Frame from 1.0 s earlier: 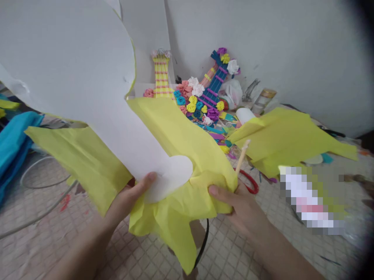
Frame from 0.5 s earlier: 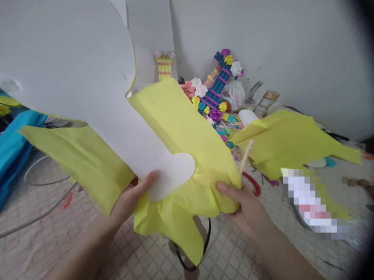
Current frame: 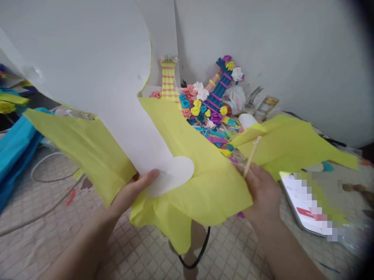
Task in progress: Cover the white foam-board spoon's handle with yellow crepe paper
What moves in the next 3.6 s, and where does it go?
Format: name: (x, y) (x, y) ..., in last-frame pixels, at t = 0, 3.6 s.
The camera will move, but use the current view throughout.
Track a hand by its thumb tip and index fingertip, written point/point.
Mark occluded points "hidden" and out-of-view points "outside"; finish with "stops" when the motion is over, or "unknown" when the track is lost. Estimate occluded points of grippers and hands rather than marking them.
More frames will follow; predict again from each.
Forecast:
white foam-board spoon: (116, 105) (126, 109)
yellow crepe paper wrap: (196, 183) (175, 209)
left hand: (157, 168)/(150, 156) (147, 176)/(141, 161)

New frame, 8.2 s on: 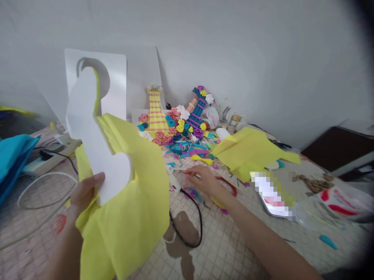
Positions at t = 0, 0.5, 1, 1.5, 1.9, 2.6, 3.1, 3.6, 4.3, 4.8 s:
white foam-board spoon: (92, 132) (99, 132) (106, 132) (94, 127) (82, 126) (78, 126) (76, 129) (73, 133) (77, 129) (78, 129)
yellow crepe paper wrap: (137, 198) (157, 201) (170, 205) (176, 191) (177, 185) (176, 181) (176, 180) (174, 179) (175, 181) (178, 184)
thin wooden stick: hidden (227, 167) hidden hidden hidden hidden (206, 172) (204, 173) (209, 171) (214, 181)
left hand: (111, 174)/(110, 159) (127, 177)/(127, 166) (137, 182)/(134, 167) (136, 178)/(130, 166) (141, 180)/(135, 166) (140, 180)/(135, 166) (143, 179)/(138, 170) (142, 179)/(138, 168) (144, 178)/(139, 168) (139, 178)/(133, 167)
right hand: (189, 175)/(186, 172) (222, 169)/(222, 173) (185, 179)/(178, 183) (184, 192)/(178, 185) (182, 187)/(181, 180) (180, 181)/(182, 172) (177, 179)/(178, 178) (173, 178)/(176, 175) (180, 174)/(181, 172) (207, 167)/(188, 170)

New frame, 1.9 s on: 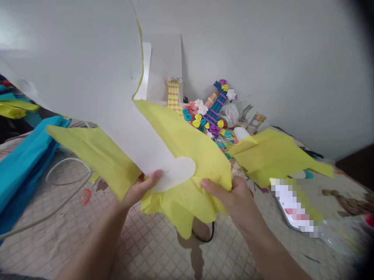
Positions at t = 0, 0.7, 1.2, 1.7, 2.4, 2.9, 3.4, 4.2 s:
white foam-board spoon: (112, 110) (110, 109) (108, 112) (106, 115) (109, 112) (109, 113) hidden hidden
yellow crepe paper wrap: (196, 179) (194, 175) (195, 174) (193, 172) (195, 175) (197, 178) (172, 176) (114, 172)
thin wooden stick: hidden hidden (230, 170) (228, 170) (237, 170) (246, 180) (197, 165) (198, 176)
right hand: (202, 181)/(200, 174) (199, 175)/(200, 167) (198, 173)/(198, 172) (194, 172)/(196, 168) (204, 168)/(203, 166) (238, 164)/(212, 165) (199, 173)/(185, 169) (231, 188)/(213, 176)

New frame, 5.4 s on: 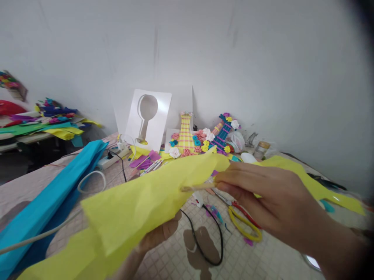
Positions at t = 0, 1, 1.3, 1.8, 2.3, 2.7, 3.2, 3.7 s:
white foam-board spoon: hidden (204, 162) (208, 161) (211, 162) (220, 146) (230, 154) (229, 154) (226, 156)
yellow crepe paper wrap: (146, 204) (142, 228) (139, 226) (142, 231) (125, 194) (126, 223) (129, 214) (128, 234)
thin wooden stick: (205, 186) (210, 195) (212, 198) (201, 199) (190, 200) (194, 199) (200, 189) (206, 195)
left hand: (165, 192)/(176, 184) (162, 196)/(172, 193) (162, 195)/(172, 189) (163, 198)/(170, 191) (167, 200)/(169, 196) (174, 200)/(182, 202) (173, 205)/(183, 203) (170, 206)/(185, 207)
right hand: (223, 186)/(217, 191) (214, 189)/(231, 209) (221, 193)/(222, 204) (217, 192)/(228, 213) (201, 203)/(198, 203) (202, 201)/(198, 210) (209, 193)/(205, 201) (220, 193)/(218, 199)

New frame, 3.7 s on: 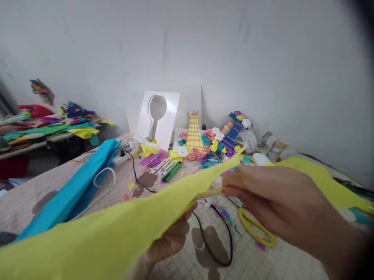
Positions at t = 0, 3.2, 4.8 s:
white foam-board spoon: (237, 154) (207, 163) (159, 154)
yellow crepe paper wrap: (140, 224) (204, 200) (227, 208)
left hand: (179, 202)/(194, 204) (174, 179)/(186, 167) (183, 183)/(183, 176)

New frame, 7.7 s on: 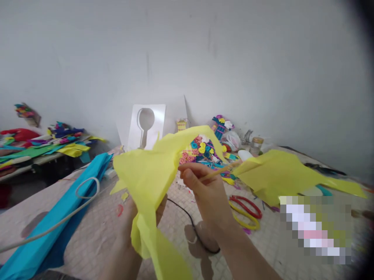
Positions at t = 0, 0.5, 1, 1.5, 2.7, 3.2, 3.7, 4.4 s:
white foam-board spoon: hidden (172, 149) (162, 157) (154, 164) (179, 178) (184, 168) (187, 152) (173, 147)
yellow crepe paper wrap: (155, 175) (168, 182) (194, 196) (224, 226) (211, 266) (212, 250) (207, 204) (210, 188)
thin wooden stick: (213, 174) (227, 191) (241, 211) hidden (246, 241) (248, 226) (227, 175) (242, 197)
left hand: (144, 177)/(143, 170) (155, 183)/(154, 172) unknown
right hand: (182, 172)/(180, 169) (187, 190)/(191, 186) (203, 197)/(201, 196) (231, 226)/(220, 227) (214, 243)/(212, 227) (217, 220)/(215, 214) (206, 182)/(207, 175) (208, 190)/(211, 190)

